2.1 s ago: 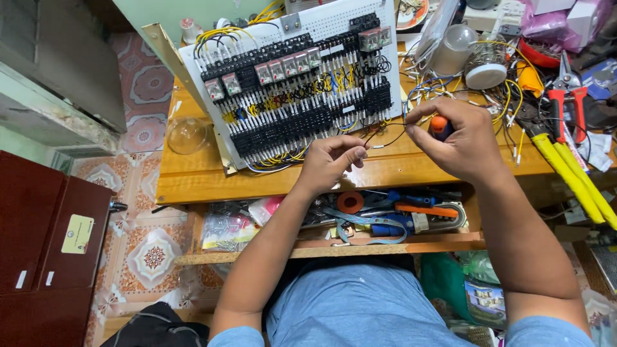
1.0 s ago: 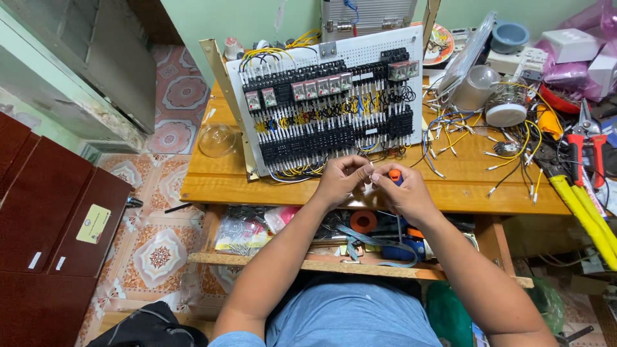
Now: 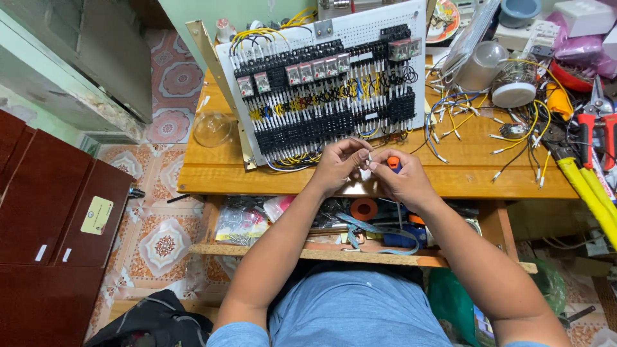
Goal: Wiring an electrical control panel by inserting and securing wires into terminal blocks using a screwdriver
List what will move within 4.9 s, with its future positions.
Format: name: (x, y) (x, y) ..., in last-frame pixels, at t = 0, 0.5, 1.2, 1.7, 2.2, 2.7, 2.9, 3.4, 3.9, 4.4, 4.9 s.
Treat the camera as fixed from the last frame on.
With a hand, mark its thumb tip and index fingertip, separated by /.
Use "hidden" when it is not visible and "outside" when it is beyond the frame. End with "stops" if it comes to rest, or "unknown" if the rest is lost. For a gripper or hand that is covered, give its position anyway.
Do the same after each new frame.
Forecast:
orange and blue screwdriver: (395, 171) (394, 170) (390, 173) (389, 172) (389, 173) (388, 173) (388, 173) (389, 173) (373, 175) (282, 64) (252, 62)
black wire with white ends: (355, 139) (341, 142) (233, 36) (220, 25) (223, 23) (222, 21) (223, 20) (231, 22) stops
left hand: (369, 150)/(370, 148) (366, 152)/(369, 150) (249, 41)/(250, 35) (252, 38)/(254, 37) (254, 38)/(254, 39) (257, 41)/(254, 42) (256, 41)/(255, 40) (260, 41)/(257, 40) stops
right hand: (369, 165)/(371, 163) (372, 167)/(370, 165) (364, 169)/(369, 173) (363, 171)/(369, 174) (363, 172)/(368, 175) (363, 173)/(368, 175) (363, 173)/(367, 175) (363, 172)/(367, 170) (359, 188)/(353, 173) (290, 76)/(294, 69) (255, 67)/(259, 65)

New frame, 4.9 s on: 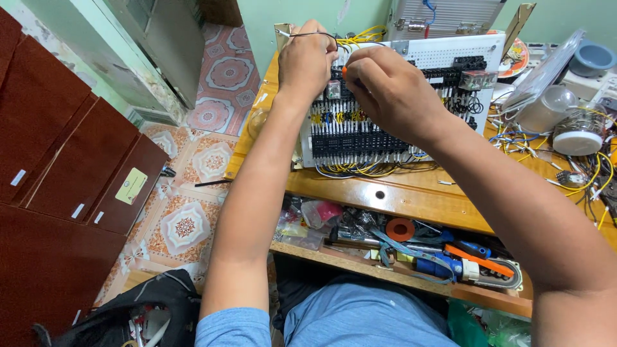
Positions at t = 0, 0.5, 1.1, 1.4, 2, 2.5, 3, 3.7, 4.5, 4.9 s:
orange and blue screwdriver: (348, 72) hidden hidden hidden hidden (359, 108) (461, 130) (429, 33) (429, 43) (417, 50)
black wire with white ends: (315, 34) (312, 34) (313, 33) (314, 34) (315, 35) (314, 35) (358, 19) (375, 32) (368, 42) (367, 43)
left hand: (337, 53)/(335, 55) (333, 48)/(328, 57) (327, 51)/(327, 54) (327, 49)/(326, 52) (328, 57)/(331, 59) (337, 54)/(333, 53) (357, 18)/(369, 6) (362, 37)/(375, 29) (343, 45)/(354, 38) (340, 47)/(353, 49)
right hand: (349, 77)/(354, 76) (337, 77)/(327, 59) (334, 67)/(325, 61) (334, 65)/(323, 53) (330, 79)/(321, 65) (350, 104)/(360, 95) (443, 120)/(459, 117) (406, 39)/(398, 33) (414, 57)/(397, 55) (415, 59)/(400, 55)

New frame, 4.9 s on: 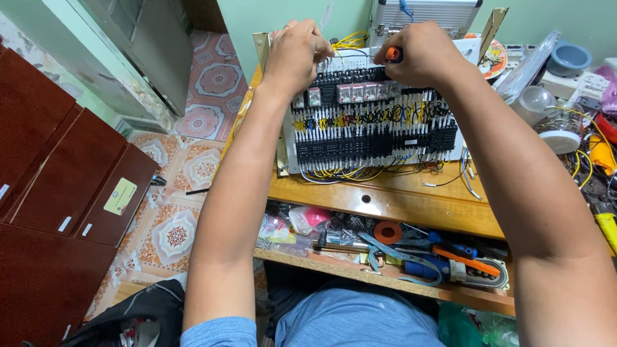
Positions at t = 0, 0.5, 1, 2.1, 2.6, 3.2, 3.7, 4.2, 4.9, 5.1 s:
orange and blue screwdriver: (394, 55) (402, 40) (402, 37) (396, 45) (396, 44) (398, 45) (456, 29) (476, 42) (476, 52) (476, 53)
black wire with white ends: (345, 49) (349, 50) (374, 52) (370, 54) (369, 55) (372, 56) hidden hidden hidden hidden
left hand: (319, 54)/(332, 55) (341, 57)/(343, 46) (380, 52)/(378, 51) (373, 48)/(376, 47) (374, 47)/(380, 46) (375, 53)/(376, 50) (375, 53)/(376, 56) (378, 51)/(379, 52) stops
right hand: (393, 64)/(378, 61) (388, 60)/(384, 41) (378, 59)/(378, 44) (377, 63)/(377, 51) (368, 64)/(374, 53) (375, 61)/(381, 46) (416, 37)/(436, 38) (431, 52)/(441, 26) (431, 61)/(439, 41) (429, 63)/(439, 42)

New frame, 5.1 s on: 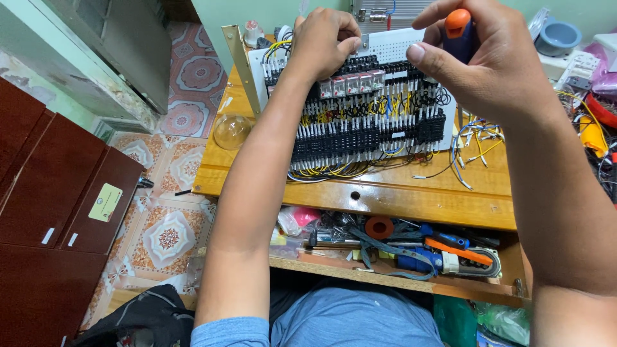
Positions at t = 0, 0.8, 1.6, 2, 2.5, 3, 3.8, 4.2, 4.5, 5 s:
orange and blue screwdriver: (458, 40) (448, 45) (390, 67) (381, 66) (366, 63) (369, 64) (383, 85) (475, 155) (561, 202) outside
left hand: (360, 41)/(359, 43) (359, 50)/(359, 49) (360, 50)/(360, 38) (362, 50)/(361, 38) (356, 50)/(357, 40) (355, 50)/(356, 40) (349, 51)/(352, 41) (300, 38)/(315, 30) (294, 39)/(305, 37) (302, 66)/(307, 53)
right hand: (408, 52)/(417, 29) (419, 53)/(417, 42) (382, 67)/(390, 66) (383, 76)/(378, 71) (382, 71)/(380, 66) (357, 72)/(377, 46) (375, 82)/(390, 81) (477, 158)/(486, 148) (580, 198)/(585, 197) outside

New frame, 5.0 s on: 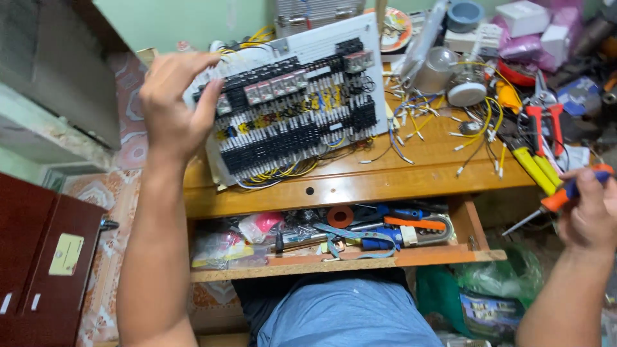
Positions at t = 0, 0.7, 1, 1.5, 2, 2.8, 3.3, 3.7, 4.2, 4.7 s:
orange and blue screwdriver: (561, 198) (519, 152) (519, 150) (505, 111) (555, 105) (377, 170) (368, 173) stops
yellow wire with white ends: hidden hidden hidden (509, 83) (532, 84) (345, 160) (346, 161) (350, 166) (348, 176) (349, 175)
left hand: (217, 76)/(218, 63) (267, 240)/(265, 235) (267, 238)/(266, 232) (272, 239)/(273, 234) (271, 240)/(272, 235) (330, 151)/(328, 142) (336, 160)/(335, 150) (340, 165)/(341, 160) (341, 174)/(344, 167) (338, 171)/(343, 164)
right hand: (585, 171)/(581, 174) (501, 155)/(505, 148) (500, 150)/(507, 145) (490, 118)/(512, 126) (525, 100)/(531, 107) (364, 166)/(360, 162) (354, 170)/(352, 166) (359, 175)/(363, 173) (358, 180)/(358, 174) (359, 183)/(362, 173)

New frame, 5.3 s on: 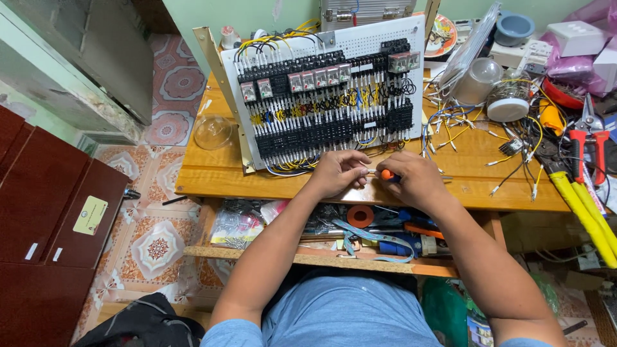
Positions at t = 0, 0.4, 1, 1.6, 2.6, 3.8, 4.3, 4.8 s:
orange and blue screwdriver: (394, 176) (399, 172) (409, 184) (397, 184) (372, 159) (247, 67) (234, 74) (228, 79)
yellow wire with white ends: (373, 173) (375, 171) (376, 156) (206, 5) outside outside stops
left hand: (365, 172)/(370, 161) (362, 162)/(368, 155) (366, 163)/(369, 156) (234, 51)/(233, 50) (244, 56)/(246, 57) (245, 64)/(244, 59) stops
right hand: (384, 179)/(384, 174) (389, 174)/(388, 169) (389, 165)/(383, 164) (375, 167)/(373, 166) (349, 145)/(348, 144) (241, 81)/(240, 59) (227, 85)/(224, 66) (223, 88)/(216, 72)

